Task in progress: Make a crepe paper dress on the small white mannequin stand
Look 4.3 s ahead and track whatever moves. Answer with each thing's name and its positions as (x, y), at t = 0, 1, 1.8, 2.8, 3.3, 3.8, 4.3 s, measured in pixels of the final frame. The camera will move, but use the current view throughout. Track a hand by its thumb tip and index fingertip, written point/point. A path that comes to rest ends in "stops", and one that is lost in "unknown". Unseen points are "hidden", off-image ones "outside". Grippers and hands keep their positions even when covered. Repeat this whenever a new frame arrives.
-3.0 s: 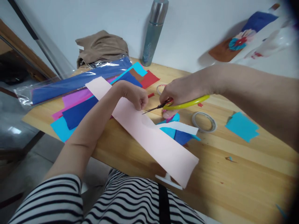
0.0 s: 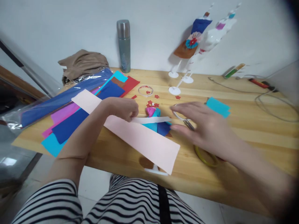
long pale pink crepe paper sheet: (127, 131) (124, 136) (101, 101) (84, 106) stops
narrow pale pink crepe paper strip: (152, 119) (142, 118) (173, 95) (163, 105) (165, 109) (168, 107) (170, 99)
left hand: (128, 119)/(130, 120) (115, 121)/(116, 121) (100, 91)/(95, 84) (159, 108)/(153, 106) (155, 108)/(151, 109) (159, 108)/(158, 104) (160, 102)/(156, 101)
right hand: (170, 124)/(166, 114) (151, 117)/(153, 122) (180, 99)/(184, 102) (166, 107)/(168, 109) (162, 114)/(174, 116) (173, 108)/(177, 108) (178, 102)/(180, 101)

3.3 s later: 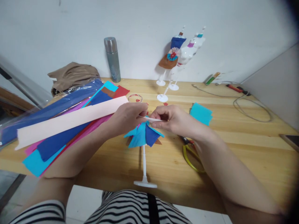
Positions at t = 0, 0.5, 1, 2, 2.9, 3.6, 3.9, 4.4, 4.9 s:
narrow pale pink crepe paper strip: (150, 119) (152, 117) (152, 110) (153, 104) (152, 108) (155, 110) (156, 111) (153, 101) (139, 98)
left hand: (142, 118)/(138, 119) (144, 118)/(143, 115) (144, 113)/(140, 112) (141, 104)/(143, 105) (142, 114)/(137, 115) (144, 122)/(139, 123) (143, 127)/(140, 126) (146, 111)/(145, 111) (146, 104)/(148, 107)
right hand: (148, 124)/(158, 125) (155, 118)/(160, 118) (159, 112)/(162, 111) (161, 106)/(162, 106) (163, 107)/(165, 107) (168, 100)/(169, 99) (167, 100)/(168, 99) (161, 99)/(162, 101) (148, 113)/(142, 106)

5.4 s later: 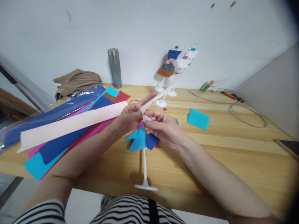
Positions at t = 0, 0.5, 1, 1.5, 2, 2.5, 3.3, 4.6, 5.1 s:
narrow pale pink crepe paper strip: (149, 103) (129, 96) (126, 94) (144, 106) (155, 116) (154, 117) (155, 113) (149, 101) (148, 101)
left hand: (146, 113)/(145, 115) (142, 110)/(137, 115) (137, 100)/(132, 104) (149, 108)/(143, 112) (154, 122)/(152, 124) (153, 119)/(147, 126) (144, 126)/(144, 125) (132, 103)/(131, 104) (132, 101)/(131, 102)
right hand: (143, 122)/(145, 118) (147, 116)/(147, 120) (144, 116)/(149, 117) (149, 114)/(148, 110) (151, 109)/(155, 111) (149, 111)/(155, 117) (162, 101)/(167, 106) (168, 100)/(170, 94) (162, 107)/(164, 98)

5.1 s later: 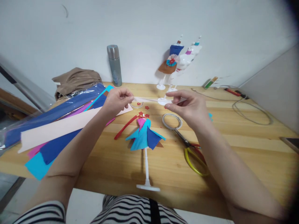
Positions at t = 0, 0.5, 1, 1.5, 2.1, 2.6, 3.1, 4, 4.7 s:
narrow pale pink crepe paper strip: (149, 100) (150, 100) (150, 103) (151, 114) (150, 119) (149, 120) (147, 125) (145, 127) (146, 116)
small white mannequin with blue and magenta paper dress: (145, 136) (145, 136) (145, 136) (145, 136) (145, 136) (145, 136) (145, 136) (146, 136) (146, 125)
left hand: (132, 99)/(132, 100) (133, 98)/(131, 101) (130, 101)/(128, 105) (149, 115)/(153, 116) (147, 118)/(143, 123) (140, 119)/(138, 124) (143, 125)/(134, 125) (142, 128)/(133, 128) (144, 118)/(138, 121)
right hand: (164, 105)/(166, 96) (167, 102)/(167, 104) (167, 103)/(170, 108) (155, 114)/(158, 120) (149, 119)/(155, 124) (152, 120)/(159, 125) (154, 125)/(157, 129) (153, 129)/(158, 131) (150, 118)/(151, 121)

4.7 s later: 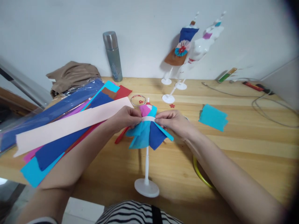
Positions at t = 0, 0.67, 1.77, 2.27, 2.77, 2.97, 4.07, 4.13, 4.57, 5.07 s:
narrow pale pink crepe paper strip: (148, 119) (174, 147) (167, 175) (172, 155) (177, 136) (175, 145) (165, 207) (165, 205) (165, 205) (164, 207)
small white mannequin with blue and magenta paper dress: (148, 131) (178, 154) (162, 179) (180, 180) (184, 139) (188, 140) (158, 213) (159, 213) (161, 215) (160, 218)
left hand: (146, 121)/(139, 125) (147, 151)/(160, 145) (146, 181)/(156, 177) (165, 185)/(174, 184) (158, 125)/(163, 135) (163, 133)/(160, 146) (140, 219)/outside (140, 217)/outside (146, 219)/outside (147, 220)/outside
right hand: (153, 122)/(155, 124) (198, 153)/(179, 165) (179, 189)/(185, 206) unknown

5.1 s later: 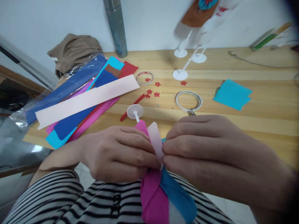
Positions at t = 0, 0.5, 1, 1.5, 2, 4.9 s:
narrow pale pink crepe paper strip: (162, 166) (155, 164) (150, 164) (142, 142) (132, 116) (137, 121)
small white mannequin with blue and magenta paper dress: (157, 173) (157, 180) (153, 188) (152, 181) (147, 133) (143, 122)
left hand: (145, 174)/(135, 190) (151, 174)/(139, 177) (145, 186)/(134, 189) (144, 168)/(136, 184) (127, 129)/(133, 129) (123, 126)/(128, 132)
right hand: (167, 154)/(175, 169) (155, 156)/(169, 175) (146, 150)/(159, 158) (142, 152)/(165, 154) (161, 131)/(149, 98) (159, 142)/(142, 140)

